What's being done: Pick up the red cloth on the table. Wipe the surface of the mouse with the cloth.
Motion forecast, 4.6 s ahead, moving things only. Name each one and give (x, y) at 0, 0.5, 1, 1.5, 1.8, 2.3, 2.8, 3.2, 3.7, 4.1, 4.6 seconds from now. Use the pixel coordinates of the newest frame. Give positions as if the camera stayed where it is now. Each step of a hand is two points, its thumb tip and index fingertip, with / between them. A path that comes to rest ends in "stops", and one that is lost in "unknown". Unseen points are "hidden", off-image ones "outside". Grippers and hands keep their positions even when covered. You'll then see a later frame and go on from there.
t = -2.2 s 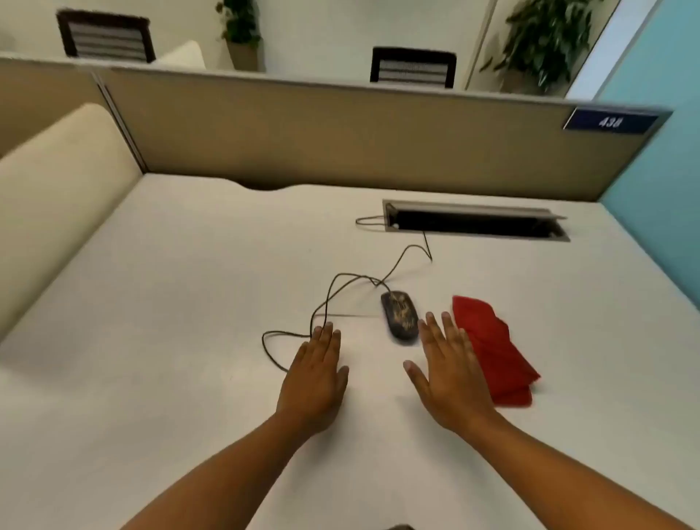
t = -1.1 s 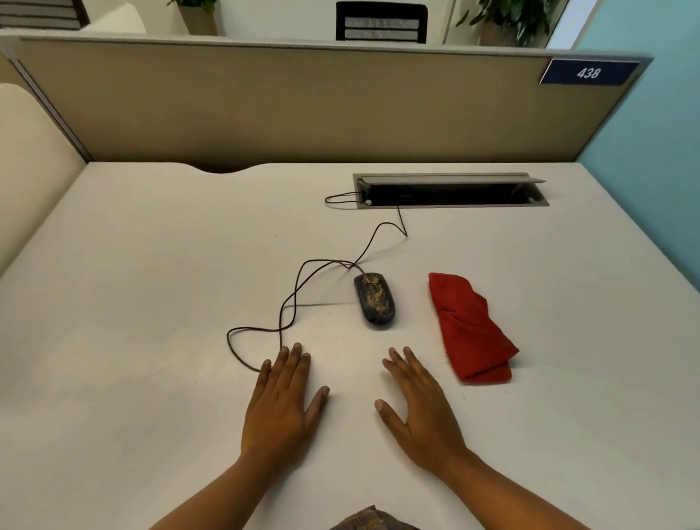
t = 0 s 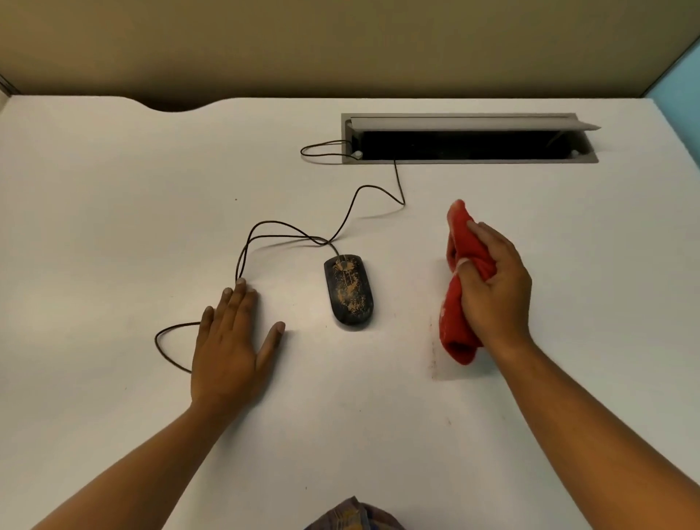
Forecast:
red cloth: (462, 284) (416, 302) (411, 313) (406, 324) (394, 332) (384, 346) (388, 346) (394, 343) (401, 341) (396, 346) (389, 335)
black wired mouse: (349, 290) (349, 290) (350, 289) (337, 314) (334, 320) stops
left hand: (277, 324)/(250, 289) (354, 315)/(321, 248) (376, 326)/(333, 227) (357, 355)/(323, 253) (357, 365)/(297, 260) (359, 358)/(301, 264) stops
right hand: (464, 254)/(476, 219) (398, 272)/(417, 231) (397, 279)/(408, 244) (389, 284)/(396, 251) (391, 290)/(379, 250) (340, 295)/(337, 285) (346, 288)/(338, 288) (342, 289)/(340, 291) (348, 288)/(345, 293) (346, 295)/(341, 299) (342, 285)/(337, 291)

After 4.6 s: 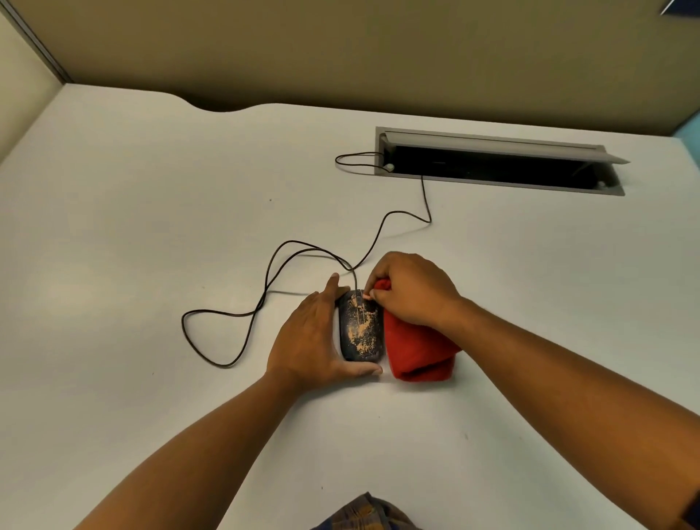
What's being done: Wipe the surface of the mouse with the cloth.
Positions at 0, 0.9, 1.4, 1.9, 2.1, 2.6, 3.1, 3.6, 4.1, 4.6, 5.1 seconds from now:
red cloth: (416, 344) (414, 348) (420, 346) (433, 353) (420, 340) (417, 337) (421, 358) (427, 380) (426, 375) (424, 363) (422, 351)
right hand: (372, 291)/(366, 297) (369, 292)/(365, 295) (366, 297)/(361, 298) (376, 304)/(371, 307) (366, 286)/(362, 286) (362, 282)/(359, 282) (371, 301)/(368, 302) (381, 324)/(374, 324) (383, 316)/(374, 316) (373, 309)/(366, 309) (373, 293)/(369, 292)

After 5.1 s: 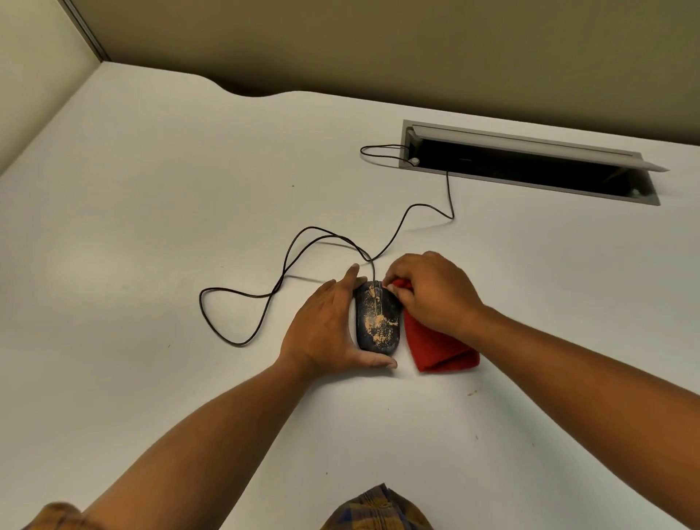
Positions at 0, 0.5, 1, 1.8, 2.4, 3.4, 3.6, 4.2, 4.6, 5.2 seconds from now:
red cloth: (436, 346) (434, 348) (431, 380) (430, 402) (431, 406) (438, 411) (433, 403) (431, 396) (426, 387) (429, 383)
right hand: (390, 284)/(386, 283) (393, 285)/(390, 285) (400, 313)/(393, 309) (394, 343)/(389, 338) (395, 350)/(392, 341) (398, 354)/(392, 346) (404, 345)/(397, 336) (399, 336)/(394, 330) (394, 326)/(389, 317) (390, 325)/(381, 318)

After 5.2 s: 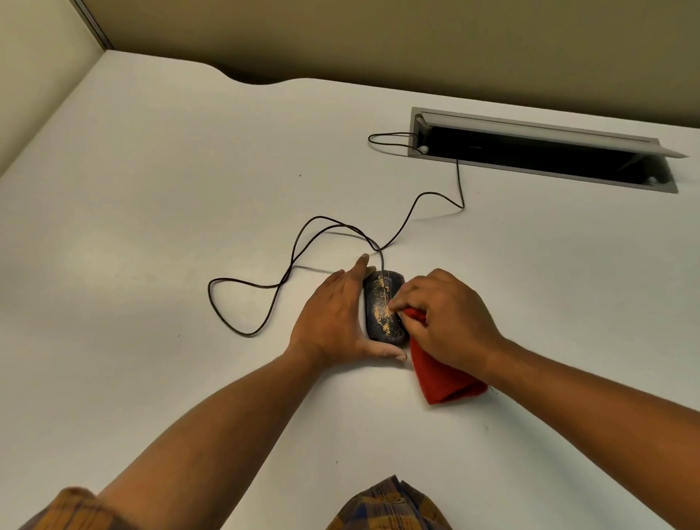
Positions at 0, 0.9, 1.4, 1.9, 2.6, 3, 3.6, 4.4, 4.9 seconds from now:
red cloth: (440, 374) (436, 384) (436, 390) (433, 395) (435, 408) (431, 413) (429, 351) (435, 351) (423, 385)
left hand: (409, 355)/(363, 254) (380, 354)/(363, 253) (381, 348)/(363, 253) stops
right hand: (400, 316)/(390, 308) (403, 326)/(395, 316) (404, 332)/(398, 320) (396, 339)/(391, 329) (389, 350)/(387, 340) (388, 350)/(385, 342) (396, 289)/(384, 285) (387, 297)/(385, 274) (373, 327)/(379, 310)

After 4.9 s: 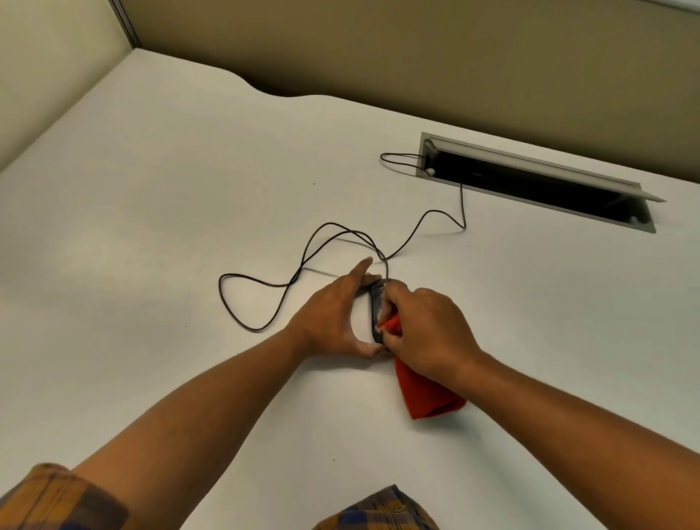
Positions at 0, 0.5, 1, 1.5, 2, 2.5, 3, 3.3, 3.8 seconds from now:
red cloth: (424, 388) (425, 382) (418, 383) (426, 357) (414, 405) (417, 379) (422, 350) (420, 354) (424, 364)
right hand: (379, 330)/(386, 313) (384, 318)/(392, 307) (372, 327)/(378, 316) (393, 296)/(396, 290) (374, 345)/(380, 341) (376, 321)/(383, 313) (391, 291)/(392, 285) (386, 295)/(390, 290) (397, 300)/(408, 295)

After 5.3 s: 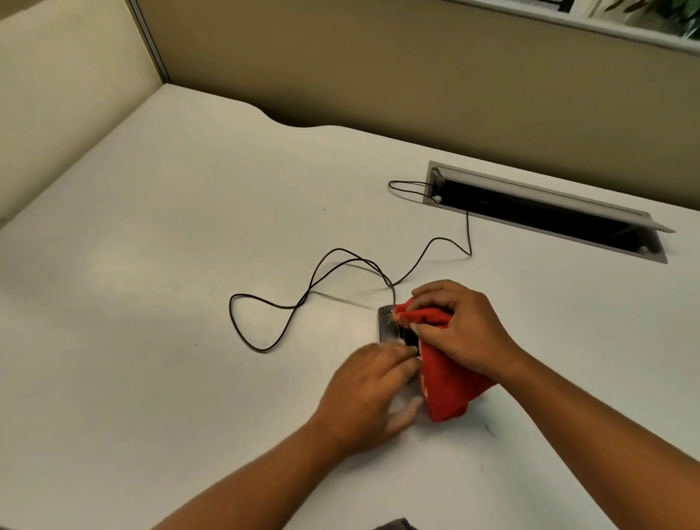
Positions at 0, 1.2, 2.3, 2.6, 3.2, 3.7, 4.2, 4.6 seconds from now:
red cloth: (447, 374) (438, 377) (435, 393) (426, 376) (433, 396) (434, 400) (439, 379) (436, 428)
black wired mouse: (395, 331) (392, 337) (389, 337) (387, 338) (391, 334) (388, 336) (396, 341) (397, 347)
left hand: (419, 394)/(418, 353) (422, 457)/(410, 400) (425, 415)/(422, 357) (424, 417)/(423, 358) (424, 418)/(418, 355) (423, 420)/(411, 353) (398, 382)/(398, 332) (403, 380)/(390, 291)
right hand: (412, 328)/(406, 310) (394, 313)/(392, 311) (389, 329)/(387, 321) (384, 309)/(379, 306) (397, 328)/(395, 319) (391, 338)/(394, 330) (408, 310)/(408, 304) (402, 364)/(395, 346)

